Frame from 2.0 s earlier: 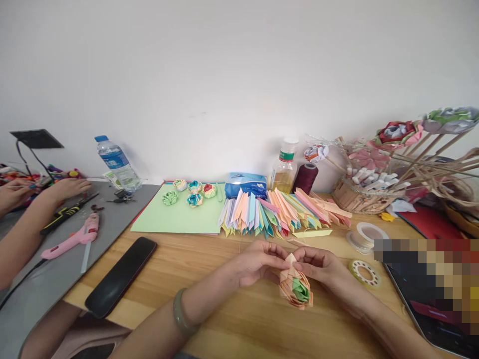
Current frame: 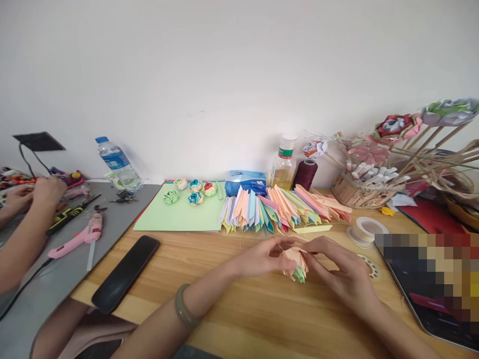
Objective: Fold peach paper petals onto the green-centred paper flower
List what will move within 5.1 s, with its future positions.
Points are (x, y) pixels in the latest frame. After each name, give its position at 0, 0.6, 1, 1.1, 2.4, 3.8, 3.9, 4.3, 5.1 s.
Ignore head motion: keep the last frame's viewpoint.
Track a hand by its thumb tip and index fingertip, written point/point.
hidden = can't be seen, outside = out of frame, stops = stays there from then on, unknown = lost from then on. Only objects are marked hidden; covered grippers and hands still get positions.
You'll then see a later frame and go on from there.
peach paper flower with green centre: (294, 264) (283, 249) (285, 250) (284, 250) (283, 244) (289, 254) (287, 256) (295, 246) (298, 248)
left hand: (301, 268)/(303, 248) (284, 262)/(285, 243) (294, 269)/(288, 246) (295, 269)/(287, 246) (285, 258)/(282, 233) (301, 273)/(285, 221) (298, 271)/(284, 221) (274, 225)/(295, 232) (292, 247)/(303, 240)
right hand: (302, 256)/(298, 255) (293, 251)/(296, 264) (293, 254)/(299, 266) (292, 252)/(299, 266) (303, 250)/(292, 219) (292, 264)/(282, 241) (290, 264)/(279, 246) (301, 253)/(292, 235) (294, 262)/(287, 232)

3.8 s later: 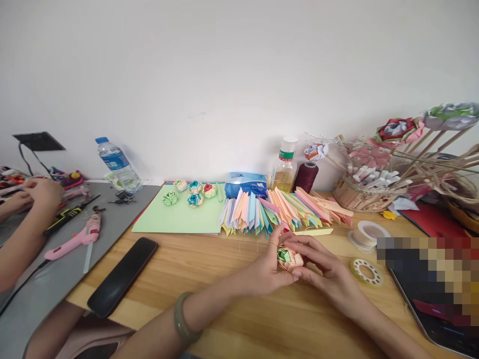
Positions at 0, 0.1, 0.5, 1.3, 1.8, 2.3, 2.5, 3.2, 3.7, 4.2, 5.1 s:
peach paper flower with green centre: (289, 258) (287, 260) (295, 250) (298, 252) (293, 268) (279, 250) (281, 255) (279, 259) (277, 255) (280, 258) (281, 261)
left hand: (302, 278)/(285, 224) (298, 276)/(284, 224) (275, 229)/(295, 235) (292, 251)/(303, 244) (315, 302)/(288, 226) (284, 241)/(290, 244) (288, 247)/(297, 245) (282, 237)/(291, 260) (274, 230)/(286, 245) (280, 233)/(290, 250) (285, 240)/(289, 255)
right hand: (293, 268)/(282, 245) (291, 269)/(279, 250) (302, 257)/(292, 239) (294, 266)/(287, 235) (284, 300)/(280, 248) (291, 266)/(283, 283) (291, 263)/(281, 283) (293, 251)/(280, 280) (289, 264)/(292, 269) (291, 262)/(292, 268) (289, 265)/(297, 272)

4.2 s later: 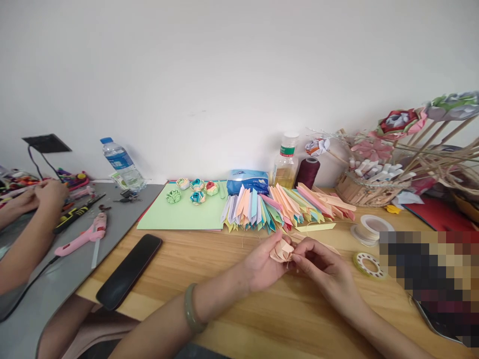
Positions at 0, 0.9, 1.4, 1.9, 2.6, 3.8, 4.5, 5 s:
peach paper flower with green centre: (282, 251) (284, 254) (283, 256) (285, 253) (298, 244) (288, 249) (286, 245) (287, 244)
left hand: (282, 228)/(292, 244) (287, 234)/(291, 248) (289, 236)/(293, 253) (277, 227)/(291, 239) (274, 231)/(275, 219) (283, 230)/(296, 234) (281, 227)/(291, 237) (282, 229)/(294, 237)
right hand: (293, 255)/(294, 262) (292, 258)/(300, 265) (289, 259)/(298, 266) (304, 249)/(303, 240) (295, 256)/(295, 229) (301, 243)/(295, 230) (299, 249)/(296, 237) (298, 252)/(295, 237)

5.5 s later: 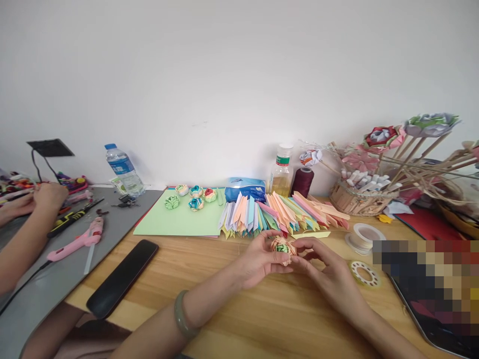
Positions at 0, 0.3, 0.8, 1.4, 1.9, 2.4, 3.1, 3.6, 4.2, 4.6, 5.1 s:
peach paper flower with green centre: (283, 249) (282, 249) (284, 251) (287, 254) (289, 256) (294, 264) (288, 251) (286, 248) stops
left hand: (292, 257)/(284, 236) (297, 268)/(289, 241) (282, 242)/(291, 240) (288, 250)/(291, 242) (289, 251)/(294, 244) (285, 243)/(302, 246) (291, 260)/(285, 241) (297, 264)/(288, 237) (299, 264)/(285, 239) stops
right hand: (293, 257)/(292, 249) (294, 256)/(292, 248) (298, 253)/(295, 253) (300, 254)/(294, 250) (302, 254)/(294, 250) (305, 254)/(300, 258) (295, 257)/(293, 245) (304, 257)/(296, 247) stops

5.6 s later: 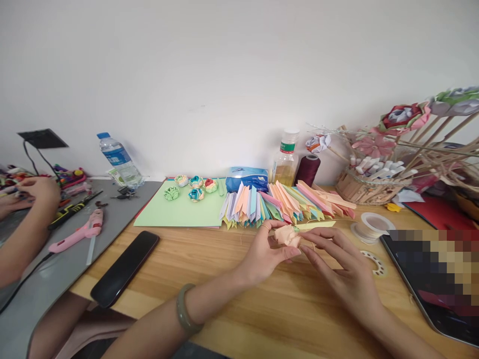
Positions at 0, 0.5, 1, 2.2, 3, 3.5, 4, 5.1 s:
left hand: (302, 251)/(286, 229) (301, 250)/(286, 228) (305, 257)/(289, 231) (306, 260)/(289, 236) (303, 257)/(289, 235) (304, 260)/(290, 236) (306, 264)/(292, 238) (303, 264)/(291, 234)
right hand: (308, 249)/(301, 235) (309, 249)/(298, 239) (302, 248)/(301, 249) (300, 247)/(301, 256) (301, 249)/(298, 255) (302, 248)/(298, 255) (300, 252)/(300, 261) (300, 251)/(296, 255)

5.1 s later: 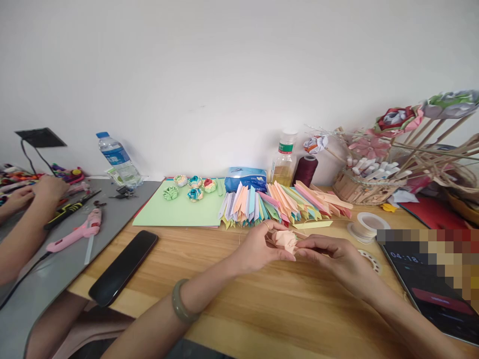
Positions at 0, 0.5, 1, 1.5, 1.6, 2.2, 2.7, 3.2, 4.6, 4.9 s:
left hand: (300, 263)/(289, 233) (299, 263)/(287, 234) (302, 269)/(289, 239) (301, 265)/(288, 237) (300, 265)/(287, 236) (301, 263)/(290, 233) (287, 234)/(286, 246) (298, 263)/(289, 234) (293, 242)/(289, 229) (292, 246)/(288, 229)
right hand: (298, 250)/(294, 254) (298, 252)/(293, 257) (294, 253)/(299, 262) (294, 252)/(297, 259) (295, 252)/(296, 258) (296, 250)/(296, 258) (302, 255)/(292, 254) (299, 242)/(297, 240) (302, 239)/(302, 248) (298, 242)/(297, 250)

